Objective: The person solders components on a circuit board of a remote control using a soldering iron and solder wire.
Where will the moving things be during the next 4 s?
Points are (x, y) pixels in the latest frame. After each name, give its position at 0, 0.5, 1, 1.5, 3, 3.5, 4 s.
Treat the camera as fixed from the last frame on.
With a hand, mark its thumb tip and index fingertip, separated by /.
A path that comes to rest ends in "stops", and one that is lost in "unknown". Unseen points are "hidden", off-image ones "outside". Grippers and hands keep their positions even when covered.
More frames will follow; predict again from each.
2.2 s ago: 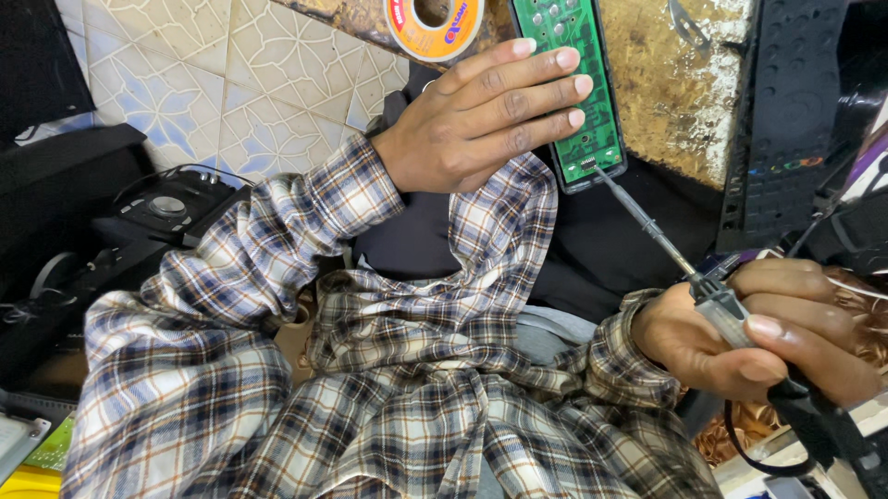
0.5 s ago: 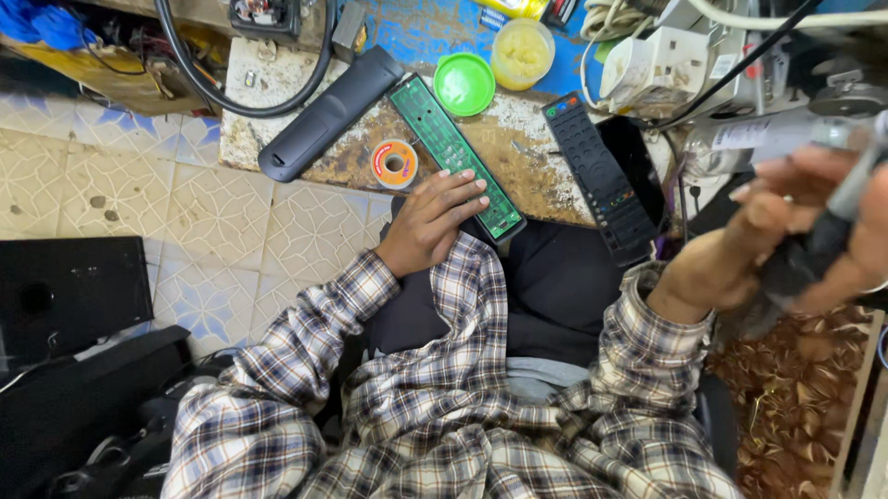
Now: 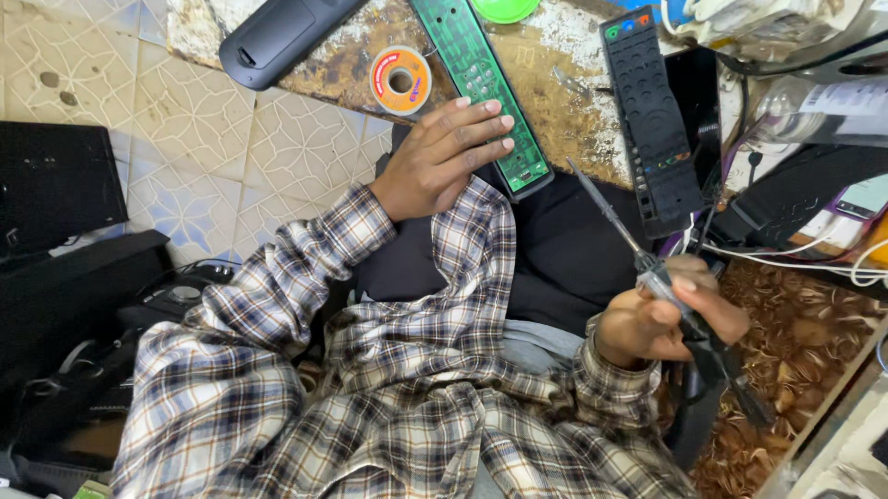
green remote circuit board in black casing: (479, 82) (483, 85) (481, 85) (481, 85) (486, 83) (543, 78) (593, 81)
black-handled soldering iron: (666, 291) (636, 273) (634, 273) (624, 275) (704, 319) (758, 363) (808, 400)
left hand: (476, 158)/(510, 144) (473, 155)/(512, 144) (477, 155)/(513, 144) (476, 156)/(514, 144) (494, 160)/(537, 102) (562, 145)/(601, 88) (662, 122)/(618, 25)
right hand: (676, 310)/(688, 292) (650, 280)/(655, 270) (652, 279)/(654, 268) (630, 287)/(640, 276) (722, 332)/(724, 317) (787, 393)/(772, 371) (835, 439)/(804, 399)

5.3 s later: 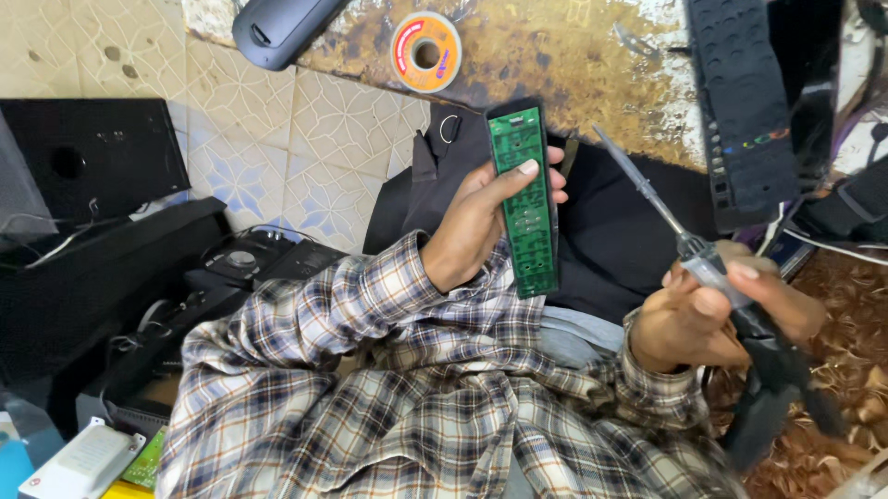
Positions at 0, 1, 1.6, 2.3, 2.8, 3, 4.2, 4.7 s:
green remote circuit board in black casing: (526, 208) (545, 244) (539, 233) (537, 232) stops
black-handled soldering iron: (715, 277) (711, 273) (647, 291) (631, 274) stops
left hand: (532, 166)/(559, 156) (503, 174)/(583, 192) (501, 173)/(579, 188) stops
right hand: (716, 301)/(738, 275) (712, 285)/(737, 276) (646, 303)/(663, 325) (641, 292)/(662, 281) stops

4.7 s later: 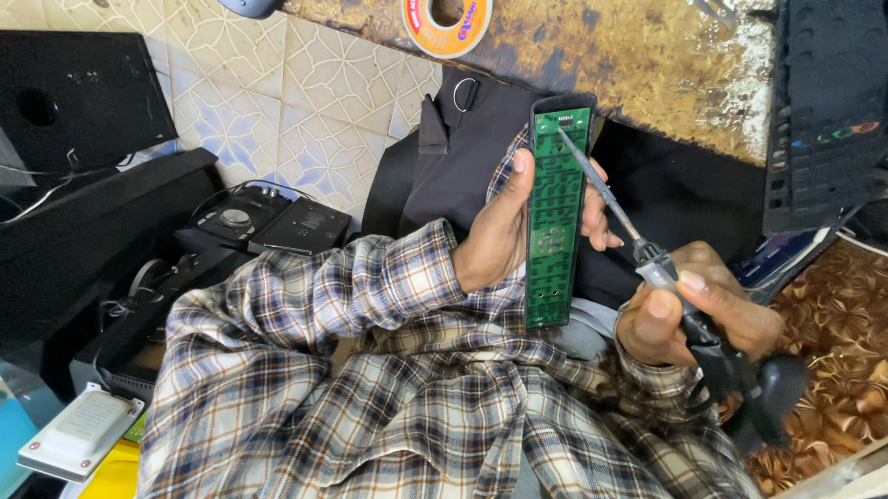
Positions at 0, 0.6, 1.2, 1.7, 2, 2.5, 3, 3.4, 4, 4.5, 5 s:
left hand: (523, 155)/(606, 184) (521, 155)/(593, 197) (521, 155)/(600, 191) (519, 154)/(595, 190) (519, 153)/(594, 193) (520, 153)/(594, 190) stops

